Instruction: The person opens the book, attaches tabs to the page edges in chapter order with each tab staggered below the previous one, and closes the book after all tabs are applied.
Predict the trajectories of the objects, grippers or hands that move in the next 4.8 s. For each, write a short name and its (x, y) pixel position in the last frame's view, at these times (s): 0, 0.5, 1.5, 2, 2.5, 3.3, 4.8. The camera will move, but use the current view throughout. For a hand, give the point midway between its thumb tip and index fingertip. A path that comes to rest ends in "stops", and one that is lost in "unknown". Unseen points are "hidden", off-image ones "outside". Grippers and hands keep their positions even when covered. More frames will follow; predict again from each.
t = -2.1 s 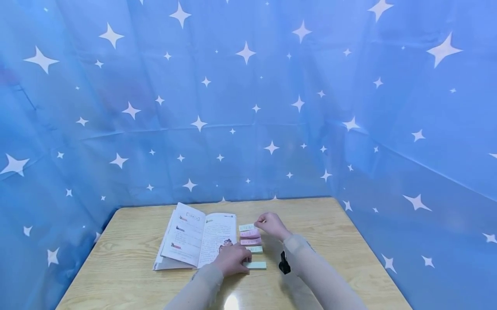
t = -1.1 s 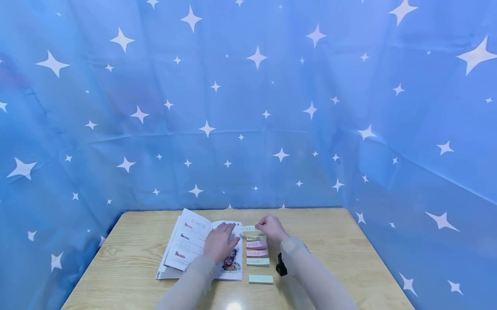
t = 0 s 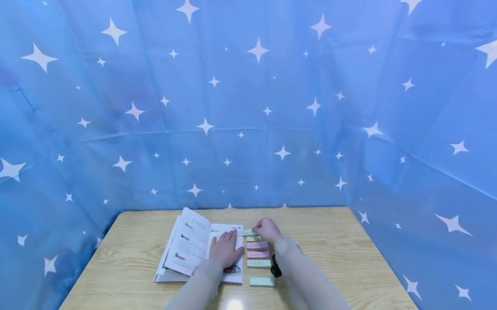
left hand: (246, 240) (247, 241) (242, 242) (243, 240) (244, 238) (247, 239) (218, 261)
right hand: (262, 233) (261, 234) (241, 292) (239, 294) (239, 296) (240, 298) (239, 304)

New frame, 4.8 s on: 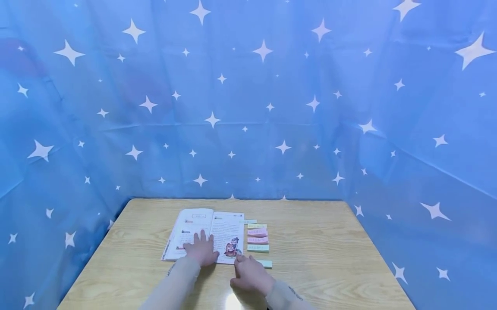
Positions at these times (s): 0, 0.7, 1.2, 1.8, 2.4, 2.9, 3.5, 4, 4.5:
right hand: (241, 282) (240, 280) (241, 278) (247, 265) (242, 270) (238, 271) (238, 268) (239, 271) (240, 274)

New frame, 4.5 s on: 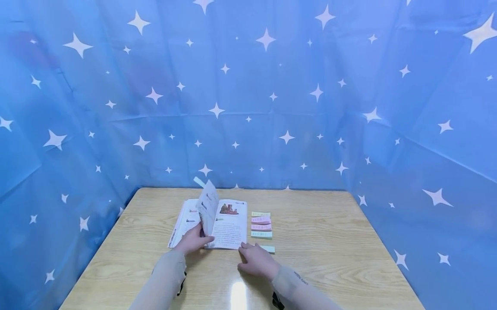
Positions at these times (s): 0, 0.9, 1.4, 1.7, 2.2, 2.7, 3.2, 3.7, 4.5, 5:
left hand: (215, 231) (198, 213) (214, 217) (213, 223) stops
right hand: (244, 259) (246, 264) (246, 265) (247, 265) (239, 260) (221, 245) (220, 241) (217, 232) (219, 223) (219, 216)

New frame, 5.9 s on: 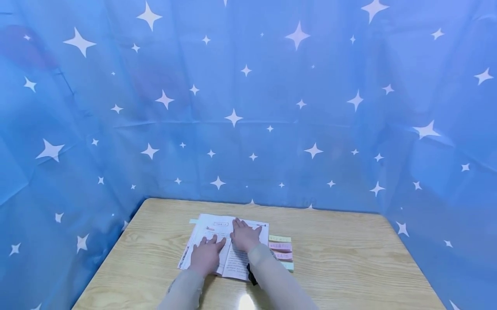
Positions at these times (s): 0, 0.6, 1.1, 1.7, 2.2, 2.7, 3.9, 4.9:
right hand: (237, 227) (236, 234) (234, 248) (229, 274) (227, 284) (246, 262) (290, 242) (298, 241)

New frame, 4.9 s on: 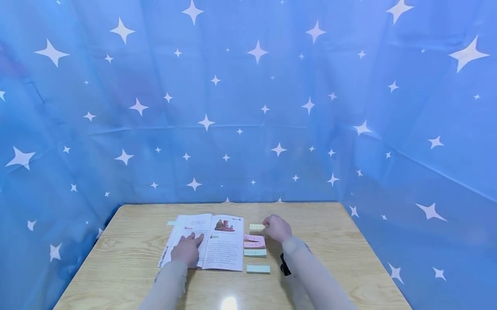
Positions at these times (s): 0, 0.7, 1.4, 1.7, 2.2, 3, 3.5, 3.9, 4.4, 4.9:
yellow sticky tab: (258, 227) (259, 224) (253, 225) (252, 227) (249, 228) (249, 229) (248, 227) (247, 227) (247, 226) (256, 218)
yellow sticky note pad: (258, 228) (259, 225) (253, 226) (252, 228) (249, 229) (249, 230) (248, 229) (247, 230) (245, 229) (255, 251)
left hand: (204, 242) (207, 236) (241, 227) (250, 229) (250, 231) (249, 232) (248, 231) (246, 232) (244, 232) (254, 254)
right hand: (269, 229) (271, 227) (266, 227) (264, 229) (260, 229) (261, 229) (261, 225) (260, 227) (262, 224) (272, 218)

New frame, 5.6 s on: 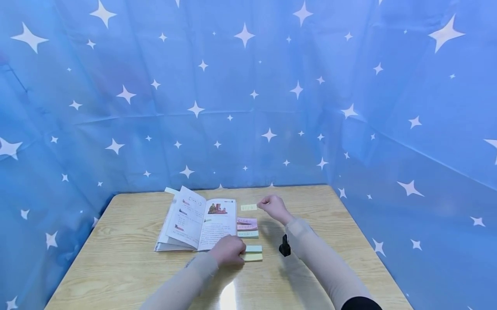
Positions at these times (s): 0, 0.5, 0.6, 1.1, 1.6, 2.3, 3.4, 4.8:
yellow sticky tab: (248, 208) (244, 210) (244, 210) (241, 213) stops
left hand: (244, 259) (246, 259) (246, 254) (234, 224) stops
right hand: (264, 207) (262, 211) (261, 211) (257, 214) (255, 216) (253, 216) (253, 214) (235, 267)

